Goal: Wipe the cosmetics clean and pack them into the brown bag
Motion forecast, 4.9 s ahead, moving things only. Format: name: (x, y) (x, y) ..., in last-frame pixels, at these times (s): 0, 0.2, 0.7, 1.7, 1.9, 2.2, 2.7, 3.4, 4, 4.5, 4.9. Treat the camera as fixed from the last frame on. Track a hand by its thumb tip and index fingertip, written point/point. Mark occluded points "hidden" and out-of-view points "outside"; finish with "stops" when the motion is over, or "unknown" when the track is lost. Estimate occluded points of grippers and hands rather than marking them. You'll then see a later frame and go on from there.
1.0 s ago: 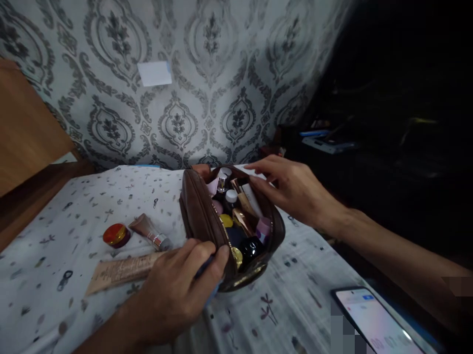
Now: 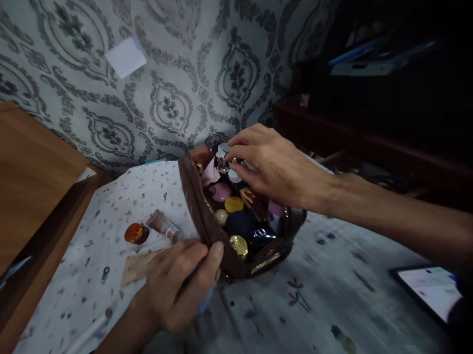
red jar with gold lid: (136, 234) (136, 234) hidden hidden (137, 244) (155, 285) (169, 316) (167, 328) (167, 305) (174, 299) (170, 300)
light blue cloth: (190, 291) (188, 290) (135, 272) (133, 257) (127, 267) (145, 318) outside outside (164, 323) (161, 322) (158, 321)
right hand: (230, 162)/(224, 168) (216, 177)/(212, 185) (154, 273)/(147, 270) (172, 291)/(167, 252) (166, 290)/(161, 256) (173, 290)/(160, 258) (172, 323)/(157, 288) outside/(149, 300) outside/(160, 288) (159, 324)/(168, 277) (152, 348)/(167, 286)

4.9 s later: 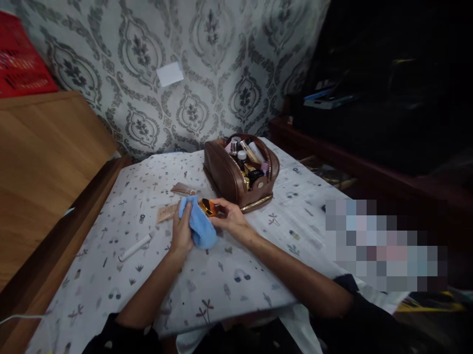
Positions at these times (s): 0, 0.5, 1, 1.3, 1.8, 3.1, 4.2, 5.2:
red jar with gold lid: (209, 207) (207, 206) (205, 209) (208, 210) (210, 195) (228, 131) hidden (227, 148)
light blue cloth: (199, 223) (205, 225) (204, 226) (207, 227) (208, 216) (217, 159) stops
left hand: (190, 201)/(190, 198) (199, 209)/(199, 197) (212, 216)/(201, 202) (216, 220)/(200, 199) (219, 206)/(201, 183) (226, 148)/(227, 148) (224, 149)/(224, 151) (230, 148)/(229, 145)
right hand: (204, 219)/(206, 204) (211, 210)/(207, 195) (215, 204)/(207, 201) (217, 202)/(213, 207) (226, 196)/(220, 193) (227, 131)/(233, 126) (222, 146)/(218, 143) (233, 132)/(231, 131)

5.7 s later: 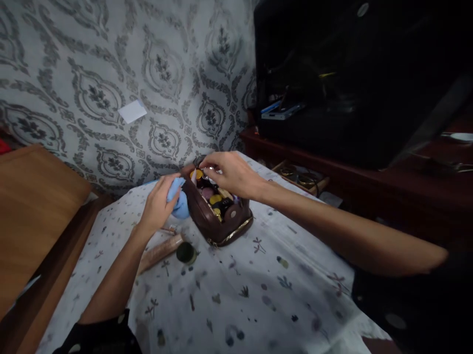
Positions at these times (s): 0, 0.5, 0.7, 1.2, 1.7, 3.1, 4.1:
dark green round jar: (186, 253) (183, 252) (186, 251) (192, 257) (182, 269) (185, 252) (207, 189)
light blue cloth: (178, 199) (148, 239) (168, 242) (163, 266) (177, 252) (171, 242) (185, 213)
left hand: (179, 187)/(181, 176) (152, 222)/(153, 222) (176, 241)/(173, 232) (182, 250)/(188, 240) (173, 252)/(175, 247) (175, 238)/(178, 234) (191, 222)/(209, 209)
right hand: (207, 170)/(199, 173) (187, 254)/(182, 244) (186, 266)/(184, 243) (188, 266)/(183, 254) (176, 288)/(175, 255) (182, 249)/(179, 217) (213, 193)/(205, 190)

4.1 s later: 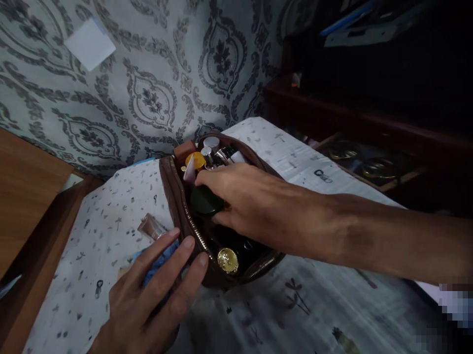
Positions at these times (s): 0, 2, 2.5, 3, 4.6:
red jar with gold lid: (195, 162) (195, 162) (195, 162) (195, 162) (184, 136)
dark green round jar: (206, 201) (197, 208) hidden hidden hidden
light blue cloth: (157, 265) (156, 267) (146, 272) (154, 267) (152, 268)
right hand: (216, 211)/(201, 204) (236, 224)/(249, 237) unknown

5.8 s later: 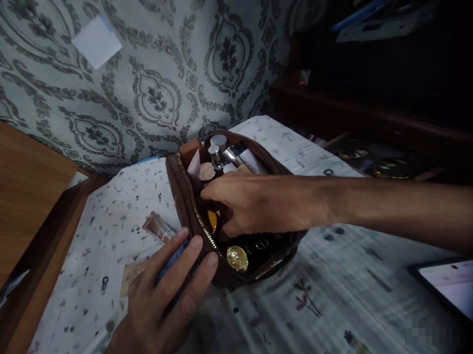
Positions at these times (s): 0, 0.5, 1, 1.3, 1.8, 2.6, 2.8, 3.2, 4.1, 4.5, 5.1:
red jar with gold lid: (213, 218) (212, 218) (210, 209) (208, 210) (206, 207) (207, 207) (206, 207) (206, 204) (207, 206) stops
right hand: (223, 230)/(217, 219) (224, 229)/(208, 218) (221, 219)/(210, 213) (224, 218)/(206, 217) (221, 221)/(204, 214) (224, 209)/(201, 205) (222, 204)/(202, 206) (224, 206)/(209, 210) (225, 218)/(208, 213) (229, 217)/(209, 214) (218, 222)/(211, 216)

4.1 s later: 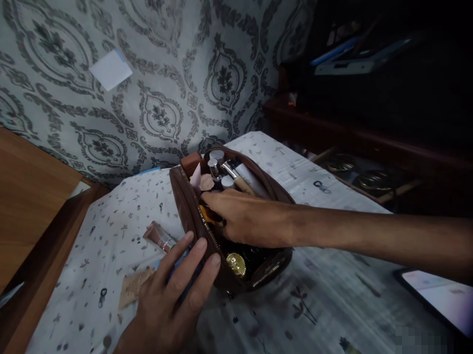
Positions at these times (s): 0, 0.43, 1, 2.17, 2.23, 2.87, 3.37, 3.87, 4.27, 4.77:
red jar with gold lid: (208, 214) (207, 215) (206, 216) (233, 234) (234, 234) (229, 234) stops
light blue cloth: (180, 261) (180, 261) (181, 260) (172, 271) (173, 269) (188, 273) (158, 273) (162, 293) (165, 311) (170, 338)
left hand: (189, 276)/(216, 261) (192, 278)/(217, 263) (189, 275)/(215, 262) (189, 279)/(216, 261) (188, 279)/(216, 261) (189, 279)/(215, 261) (187, 280)/(215, 258) (184, 285)/(212, 259) (183, 287)/(213, 258) (174, 337)/(198, 305)
right hand: (224, 226)/(208, 221) (227, 225)/(210, 222) (218, 230)/(211, 224) (244, 219)/(242, 238) (244, 219)/(246, 241) (222, 208)/(224, 216) (226, 215)/(222, 222) (211, 208)/(205, 206) (196, 204)/(182, 206) unknown

